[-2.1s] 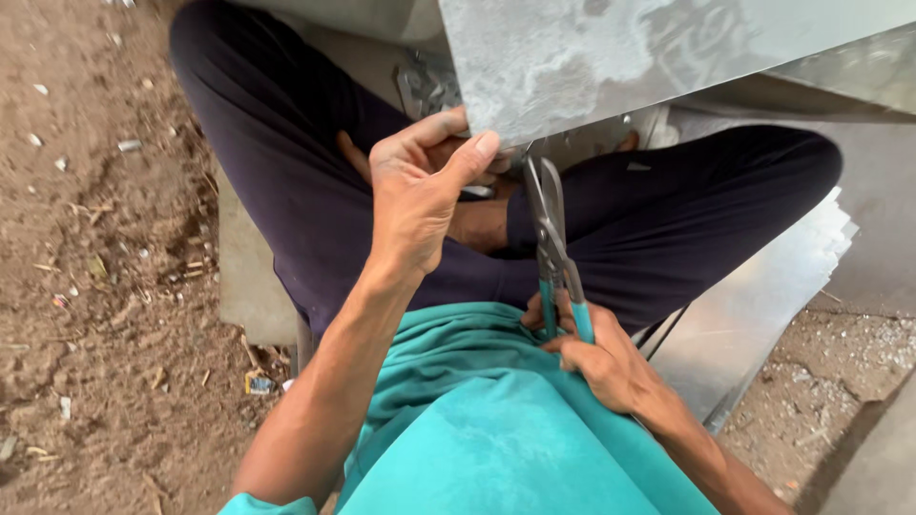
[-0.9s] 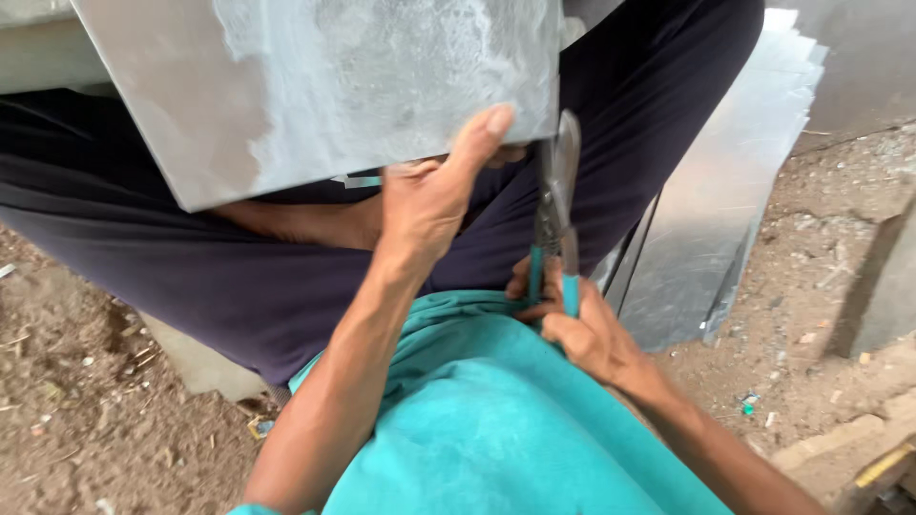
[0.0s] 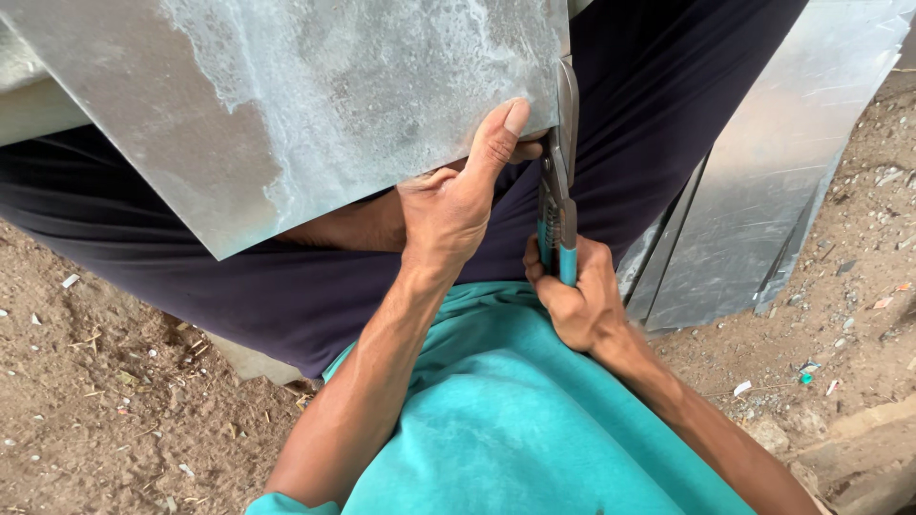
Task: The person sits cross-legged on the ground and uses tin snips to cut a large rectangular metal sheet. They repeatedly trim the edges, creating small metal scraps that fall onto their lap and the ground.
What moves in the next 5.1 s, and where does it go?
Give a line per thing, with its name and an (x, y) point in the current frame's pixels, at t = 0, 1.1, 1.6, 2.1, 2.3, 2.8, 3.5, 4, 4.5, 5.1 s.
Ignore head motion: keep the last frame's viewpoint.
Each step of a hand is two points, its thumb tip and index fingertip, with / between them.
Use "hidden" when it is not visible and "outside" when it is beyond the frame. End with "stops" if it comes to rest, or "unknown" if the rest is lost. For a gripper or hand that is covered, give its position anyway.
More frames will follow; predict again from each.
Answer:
tin snips with teal handles: (558, 186) (555, 187) (558, 182) (569, 167) (553, 208) (432, 205) (528, 206) (460, 235) (443, 210) (555, 217)
galvanized metal sheet with white patches: (308, 93) (391, 60) (400, 64) (420, 63) (345, 78) (238, 115) (268, 119) (383, 74) (421, 73) outside
left hand: (510, 133)/(511, 111) (523, 94)/(521, 79) (543, 95)/(542, 83) (555, 76)/(558, 75) (440, 94)/(431, 76) (277, 230)/(220, 169) (327, 207)/(326, 174) (290, 208)/(291, 184) (301, 211)/(257, 215) (462, 37)/outside
right hand: (547, 284)/(531, 265) (539, 295)/(513, 259) (531, 291)/(511, 270) (533, 279)/(511, 261) (560, 320)/(527, 277) (504, 298)/(468, 247) (590, 297)/(567, 264) (528, 329)/(492, 284) (503, 284)/(508, 281) (571, 281)/(573, 273)

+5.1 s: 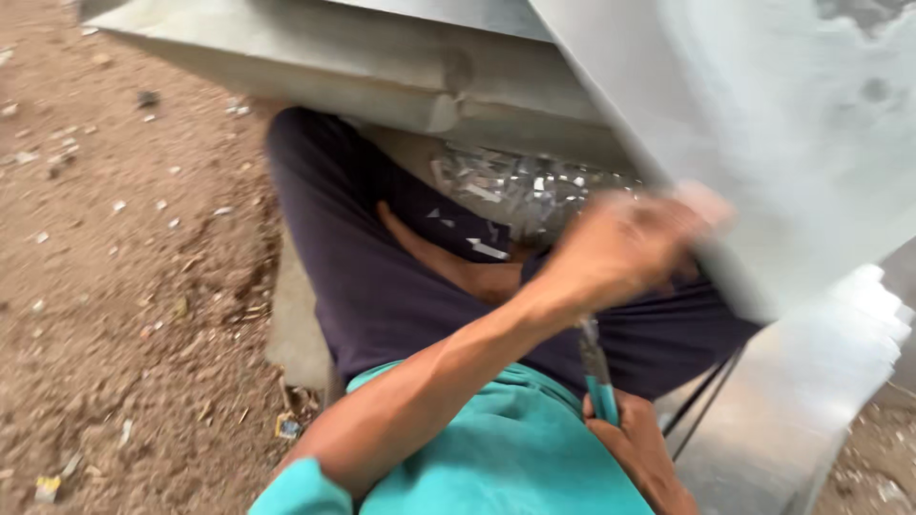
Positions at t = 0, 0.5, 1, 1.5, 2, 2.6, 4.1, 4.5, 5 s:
tin snips with teal handles: (595, 365) (597, 333) (536, 276) (585, 297) (634, 348) (563, 308) (623, 313) (601, 352) (551, 294)
galvanized metal sheet with white patches: (766, 122) (629, 116) (541, 143) (556, 152) (588, 163) (582, 193) (510, 163) (553, 167) (523, 161)
left hand: (656, 213)/(644, 195) (403, 124)/(407, 119) (424, 223)/(406, 217) (425, 156)/(423, 186) (601, 200)/(613, 221) (531, 230)/(535, 223) (641, 229)/(637, 220) (500, 196)/(487, 192) (482, 225)/(483, 227)
right hand: (588, 422)/(590, 418) (615, 406)/(603, 396) (579, 345)/(557, 312) (645, 356)/(649, 359) (636, 425)/(628, 423) (555, 390)/(547, 374) (592, 390)/(579, 378) (613, 425)/(598, 399) (578, 373)/(546, 316)

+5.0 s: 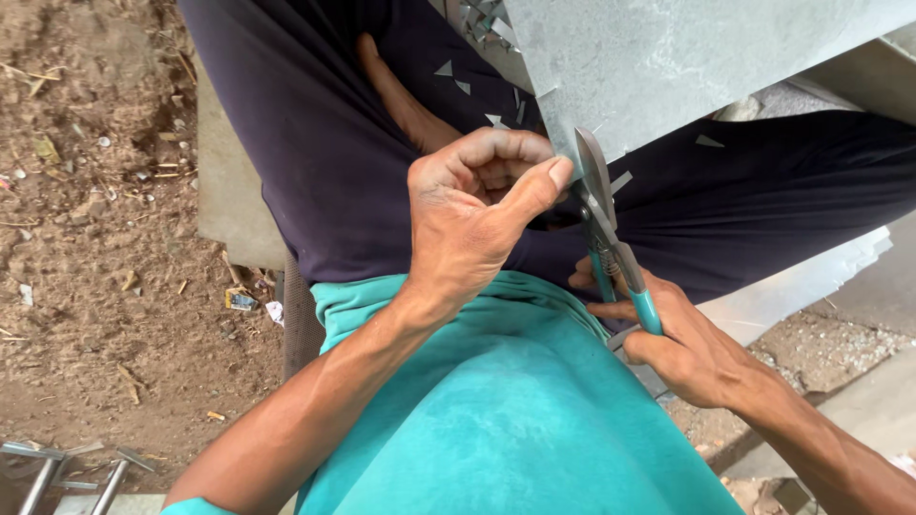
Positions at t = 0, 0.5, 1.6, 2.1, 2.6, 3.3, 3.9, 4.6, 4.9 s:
tin snips with teal handles: (608, 236) (610, 232) (630, 221) (639, 228) (665, 259) (686, 224) (665, 257) (657, 265) (640, 266)
galvanized metal sheet with white patches: (666, 57) (677, 46) (703, 62) (690, 55) outside outside outside (644, 30) (626, 5)
left hand: (563, 165)/(560, 161) (572, 170)/(568, 168) (619, 184)/(593, 191) (589, 160)/(587, 146) (709, 129)/(700, 116) (725, 172)/(716, 146) (751, 172)/(731, 149) (819, 197)/(768, 148) (706, 206)/(688, 131)
right hand: (635, 350)/(590, 254) (624, 314)/(609, 297) (661, 305)/(651, 305) (674, 319)/(670, 311) (614, 340)/(596, 280) (620, 314)/(603, 283) (628, 358)/(608, 285) (620, 346)/(605, 323) (634, 357)/(618, 346)

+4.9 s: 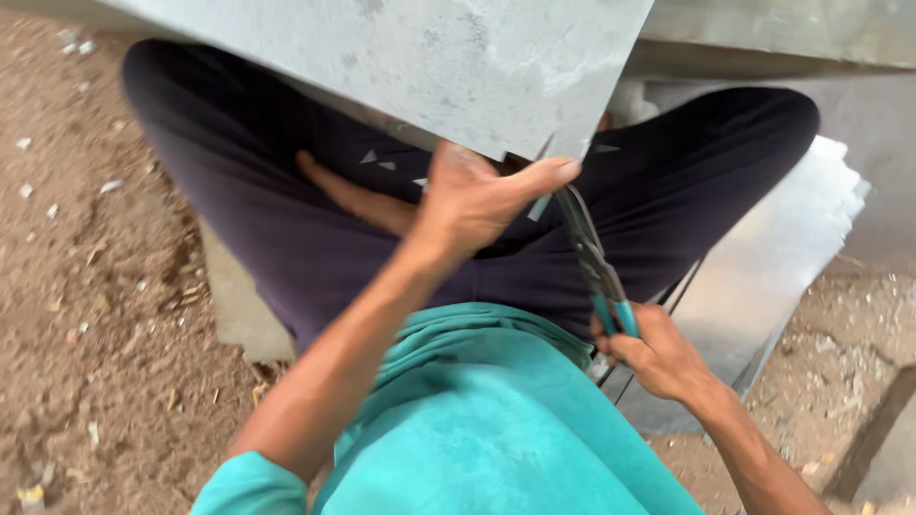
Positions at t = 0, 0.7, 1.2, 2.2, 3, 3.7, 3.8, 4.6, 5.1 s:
tin snips with teal handles: (593, 257) (572, 252) (535, 218) (541, 225) (481, 290) (549, 265) (570, 220) (578, 216) (516, 212)
galvanized metal sheet with white patches: (444, 60) (467, 40) (437, 48) outside (708, 119) (784, 273) stops
grey galvanized metal sheet: hidden hidden hidden outside outside outside outside outside (603, 25)
left hand: (563, 175)/(539, 127) (440, 163)/(434, 146) (413, 176)/(376, 132) (449, 5)/outside outside (737, 206)/(762, 176) (644, 19)/outside (274, 23)/(285, 33) (394, 138)/(404, 103)
right hand: (614, 344)/(600, 339) (607, 334)/(585, 286) (589, 299)/(562, 265) (573, 305)/(565, 300) (510, 327)/(516, 312) (544, 307)/(529, 297) (557, 303)/(540, 293) (572, 303)/(554, 291) (529, 310)/(508, 274)

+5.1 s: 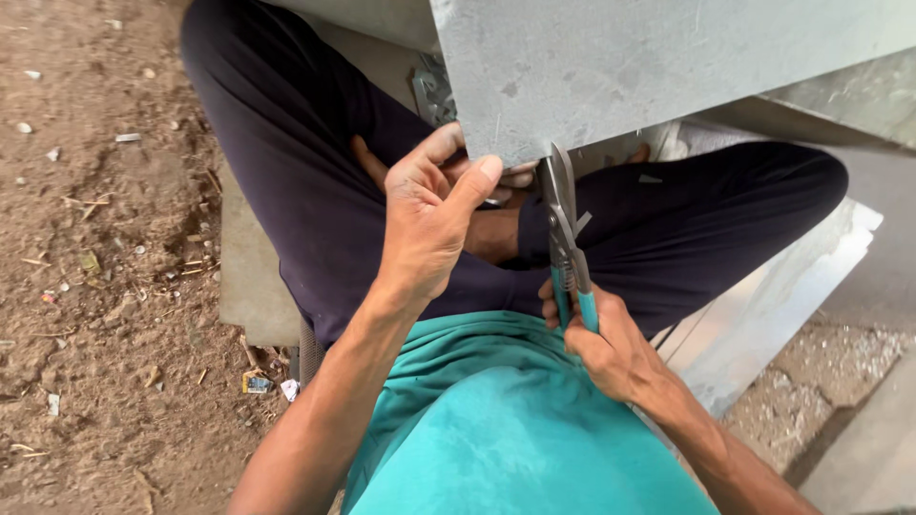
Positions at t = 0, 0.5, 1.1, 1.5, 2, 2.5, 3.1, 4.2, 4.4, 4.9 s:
tin snips with teal handles: (567, 240) (579, 244) (625, 290) (628, 271) (626, 266) (639, 265) (586, 278) (586, 229) (607, 251) (629, 247)
grey galvanized metal sheet: (630, 64) (609, 102) (435, 117) (400, 131) (404, 155) (428, 163) (538, 109) (628, 118) (602, 120) (606, 139)
left hand: (497, 160)/(505, 125) (502, 92)/(486, 144) (631, 195)/(625, 192) (631, 205)/(629, 190) (639, 202)/(637, 186) (640, 225)/(637, 216) (561, 168)/(532, 145) (505, 175)/(485, 120) (549, 179)/(535, 130) (617, 186)/(608, 144)
right hand: (573, 338)/(547, 298) (589, 330)/(578, 329) (606, 378)/(577, 321) (597, 362)/(578, 294) (588, 340)/(575, 320) (590, 340)/(576, 317) (611, 346)/(602, 340) (613, 310)/(597, 304) (614, 340)/(579, 295) (630, 334)/(610, 312)

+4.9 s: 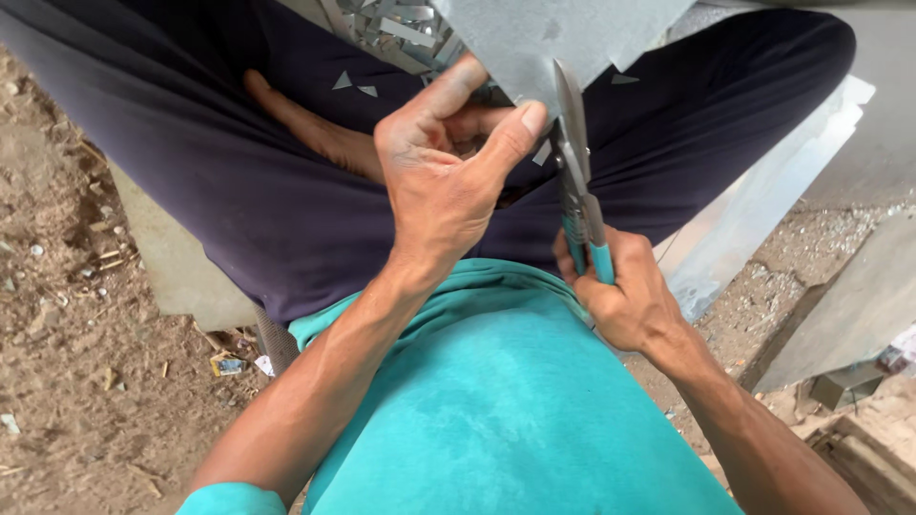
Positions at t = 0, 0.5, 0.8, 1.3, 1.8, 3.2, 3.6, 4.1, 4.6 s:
tin snips with teal handles: (577, 179) (584, 216) (570, 218) (636, 205) (569, 188) (503, 218) (467, 188) (518, 208) (532, 172)
grey galvanized metal sheet: (558, 36) (547, 32) (540, 8) outside (393, 31) (537, 53) (552, 42) outside outside
left hand: (536, 116)/(518, 58) (535, 111)/(524, 42) (507, 92)/(506, 54) (516, 66)/outside (561, 114)/(566, 104) (356, 153)/(345, 127) (376, 142)/(327, 143) outside outside
right hand: (585, 281)/(563, 257) (586, 305)/(574, 302) (581, 304)/(575, 305) (600, 296)/(581, 277) (551, 300)/(531, 253) (547, 319)/(515, 284) (521, 286)/(507, 274) (536, 283)/(534, 276) (550, 260)/(534, 256)

